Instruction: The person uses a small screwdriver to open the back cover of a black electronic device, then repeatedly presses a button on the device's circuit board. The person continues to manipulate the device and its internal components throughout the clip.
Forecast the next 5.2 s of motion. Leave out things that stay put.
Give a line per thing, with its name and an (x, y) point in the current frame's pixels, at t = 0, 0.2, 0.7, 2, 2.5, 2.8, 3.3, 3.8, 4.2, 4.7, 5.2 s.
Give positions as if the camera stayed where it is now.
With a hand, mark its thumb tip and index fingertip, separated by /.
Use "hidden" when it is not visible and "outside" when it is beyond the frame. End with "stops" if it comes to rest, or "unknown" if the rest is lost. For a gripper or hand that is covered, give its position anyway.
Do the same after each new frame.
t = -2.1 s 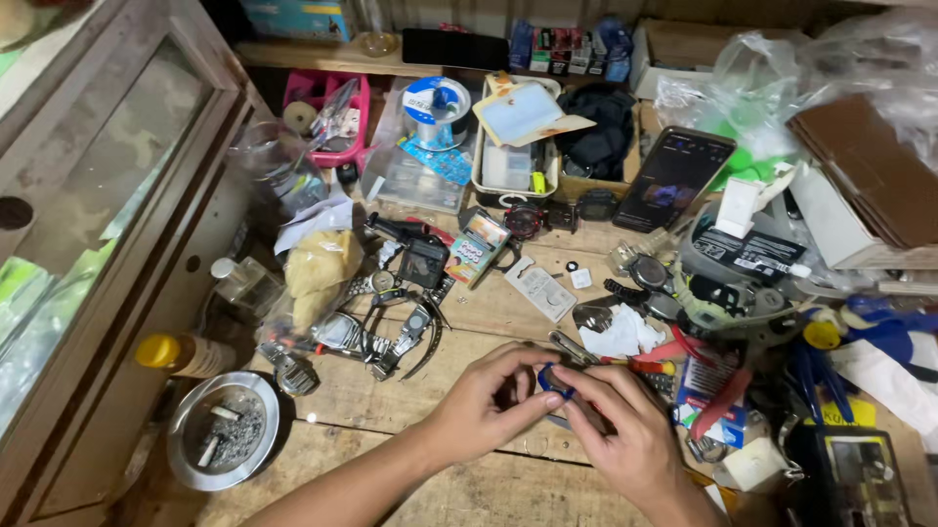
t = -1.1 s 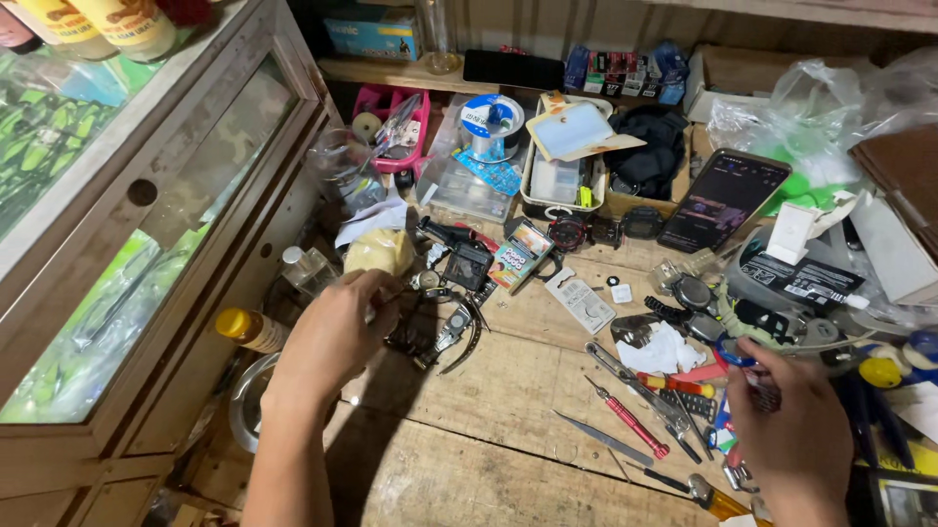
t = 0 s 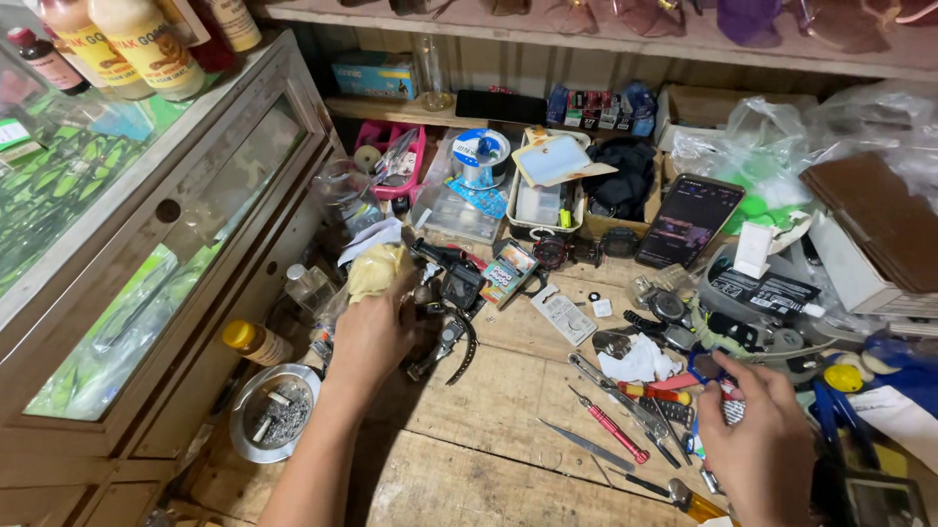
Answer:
black square electronic device: (460, 285) (457, 280) (532, 342) (541, 382) (543, 384) (546, 387) (549, 388) (549, 392) (532, 369) (556, 401) (555, 403)
red and yellow screwdriver: (652, 392) (652, 392) (643, 390) (595, 433) (585, 431) (594, 438) (587, 421) (594, 410) (619, 433) (599, 429) (614, 424)
left hand: (401, 312)/(412, 270) (473, 299)/(444, 264) (547, 360)/(557, 326) (537, 348)/(565, 368) (539, 349)/(560, 378) (548, 352)/(560, 384) (548, 354)/(560, 384) (579, 392)/(570, 379) (536, 359)/(553, 355) (531, 378)/(573, 362) (545, 384)/(592, 377)
right hand: (714, 389)/(718, 356) (703, 387)/(715, 350) (652, 400)/(642, 380) (575, 422)/(564, 398) (566, 418)/(554, 396) (563, 420)/(557, 401) (567, 420)/(559, 404) (577, 427)/(571, 419) (588, 431)/(596, 409) (559, 428)/(565, 400) (590, 414)/(593, 396)

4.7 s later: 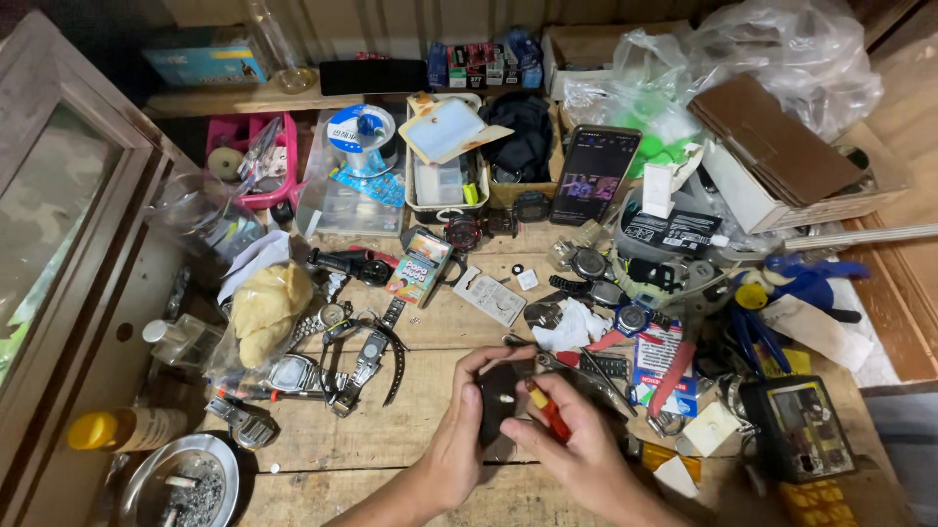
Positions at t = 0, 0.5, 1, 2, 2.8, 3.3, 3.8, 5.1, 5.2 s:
black square electronic device: (498, 400) (499, 399) (487, 396) (471, 400) (477, 396) (478, 401) (470, 361) (487, 384) (490, 385)
red and yellow screwdriver: (548, 410) (561, 403) (553, 410) (542, 428) (543, 432) (561, 424) (566, 405) (541, 411) (543, 412)
left hand: (464, 391)/(507, 356) (483, 384)/(530, 360) (483, 390)/(507, 373) (460, 368)/(498, 382) (476, 369)/(493, 384) (497, 386)/(501, 389) (482, 387)/(477, 324) (506, 382)/(499, 361) (507, 382)/(500, 361)
right hand: (507, 424)/(509, 391) (535, 402)/(535, 382) (539, 413)/(528, 384) (521, 424)/(507, 402) (520, 425)/(507, 404) (533, 425)/(522, 409) (548, 406)/(535, 378) (527, 408)/(510, 380) (528, 410)/(512, 380)

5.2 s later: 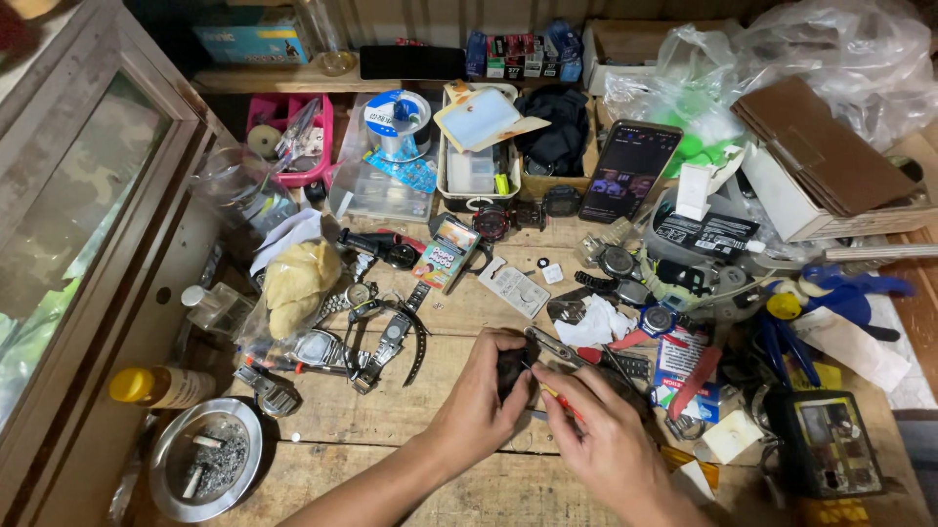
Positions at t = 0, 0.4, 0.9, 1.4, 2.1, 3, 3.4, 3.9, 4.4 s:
red and yellow screwdriver: (563, 403) (567, 399) (574, 399) (583, 388) (582, 393) (584, 399) (582, 399) (581, 397) (578, 387)
left hand: (528, 371)/(522, 350) (536, 379)/(530, 353) (545, 384)/(537, 358) (532, 385)/(528, 362) (529, 395)/(525, 364) (529, 395)/(530, 366) (529, 397)/(531, 369) (525, 390)/(530, 360) (517, 378)/(527, 352)
right hand: (548, 400)/(534, 369) (552, 398)/(538, 372) (557, 394)/(543, 376) (561, 390)/(540, 371) (557, 395)/(537, 376) (557, 403)/(549, 382) (557, 402)/(547, 381) (558, 398)/(547, 379) (542, 410)/(550, 354)

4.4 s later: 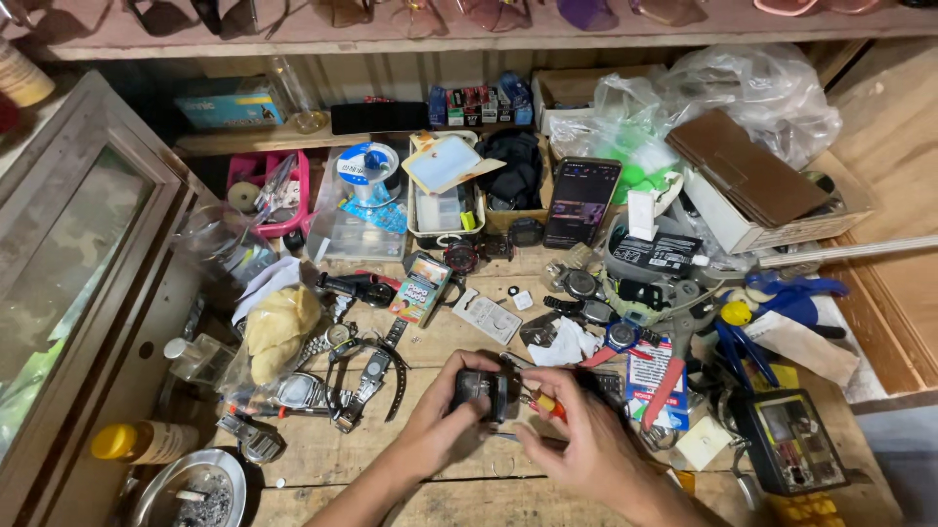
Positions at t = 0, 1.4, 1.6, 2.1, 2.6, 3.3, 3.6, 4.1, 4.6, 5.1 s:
red and yellow screwdriver: (550, 405) (542, 405) (540, 406) (538, 408) (536, 409) (532, 427) (533, 431) (537, 434) (547, 426) (546, 417)
left hand: (490, 401)/(500, 376) (432, 378)/(424, 342) (434, 375)/(417, 337) (467, 368)/(457, 356) (480, 390)/(491, 360) (467, 407)/(479, 395) (469, 422)/(485, 393) (476, 417)/(497, 393) (484, 417)/(498, 397) (490, 417)/(508, 371)
right hand: (518, 431)/(522, 376) (511, 434)/(518, 372) (505, 433)/(512, 371) (504, 432)/(510, 369) (514, 412)/(504, 367) (534, 427)/(502, 399) (533, 433)/(505, 406) (536, 438)/(500, 403) (529, 430)/(508, 400) (525, 416)/(511, 397)

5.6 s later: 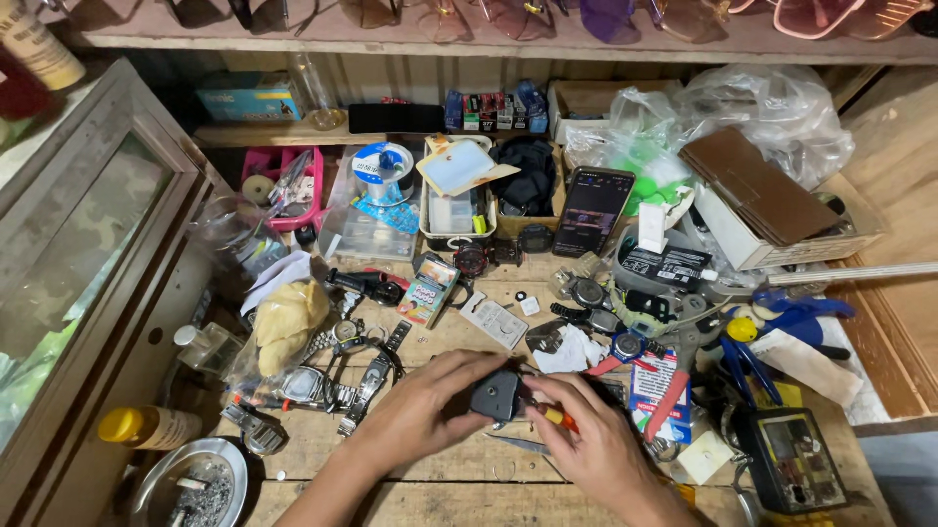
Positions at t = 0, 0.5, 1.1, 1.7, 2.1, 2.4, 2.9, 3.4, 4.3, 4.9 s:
black square electronic device: (497, 395) (455, 342) (449, 348) (443, 346) (444, 347) (472, 361) (475, 357) (480, 364) (456, 355) (461, 356)
red and yellow screwdriver: (560, 419) (558, 386) hidden hidden hidden hidden hidden hidden hidden hidden
small white gear: hidden (508, 408) (508, 408) (507, 413) (521, 380) (513, 356) (476, 365) (480, 364) (456, 354) (461, 355)
left hand: (492, 419)/(507, 358) (445, 357)/(461, 314) (427, 351)/(467, 327) (424, 364)/(457, 328) (426, 364)/(460, 327) (446, 366)/(481, 336) (454, 362)/(486, 359) (464, 369)/(493, 368) (459, 361)/(469, 363) (461, 360)/(471, 361)
right hand: (533, 413)/(524, 380) (556, 396)/(549, 375) (526, 414)/(516, 387) (502, 426)/(493, 407) (521, 398)/(516, 379) (521, 371)/(508, 344) (485, 367)/(478, 356) (487, 364)/(498, 352) (512, 408)/(504, 401) (509, 416)/(504, 403)

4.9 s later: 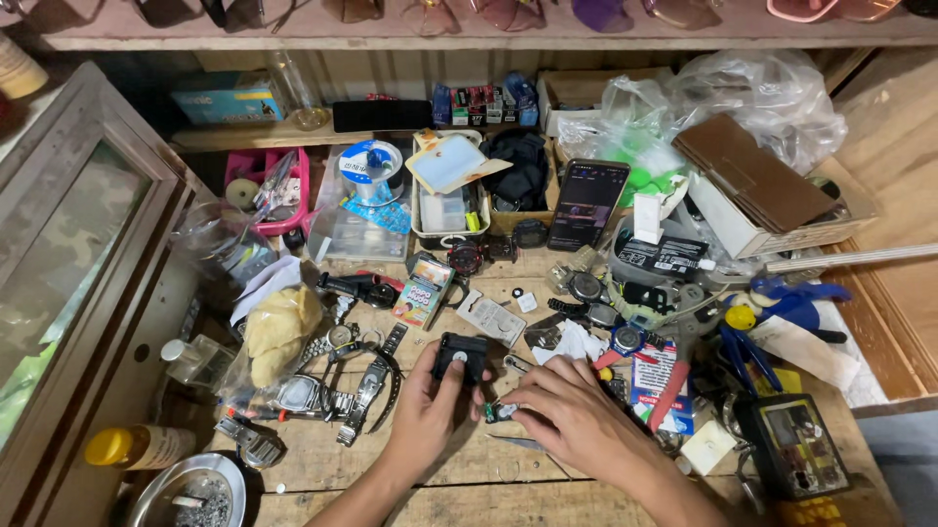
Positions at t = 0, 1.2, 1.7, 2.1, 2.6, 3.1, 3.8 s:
black square electronic device: (460, 359) (500, 376) (506, 375) (503, 374) (506, 374) (509, 380) (512, 380)
small white gear: (460, 357) (498, 376) (505, 375) (504, 374) (505, 374) (508, 381) (510, 383)
left hand: (461, 363)/(470, 364) (485, 394)/(507, 352) (494, 396)/(517, 360) (493, 395)/(519, 382) (496, 396)/(520, 378) (498, 402)/(525, 378) (504, 404)/(527, 377)
right hand: (512, 418)/(506, 404) (520, 381)/(524, 380) (511, 388)/(519, 381) (515, 391)/(513, 377) (518, 394)/(515, 382) (519, 393)/(520, 384) (516, 391)/(526, 373)

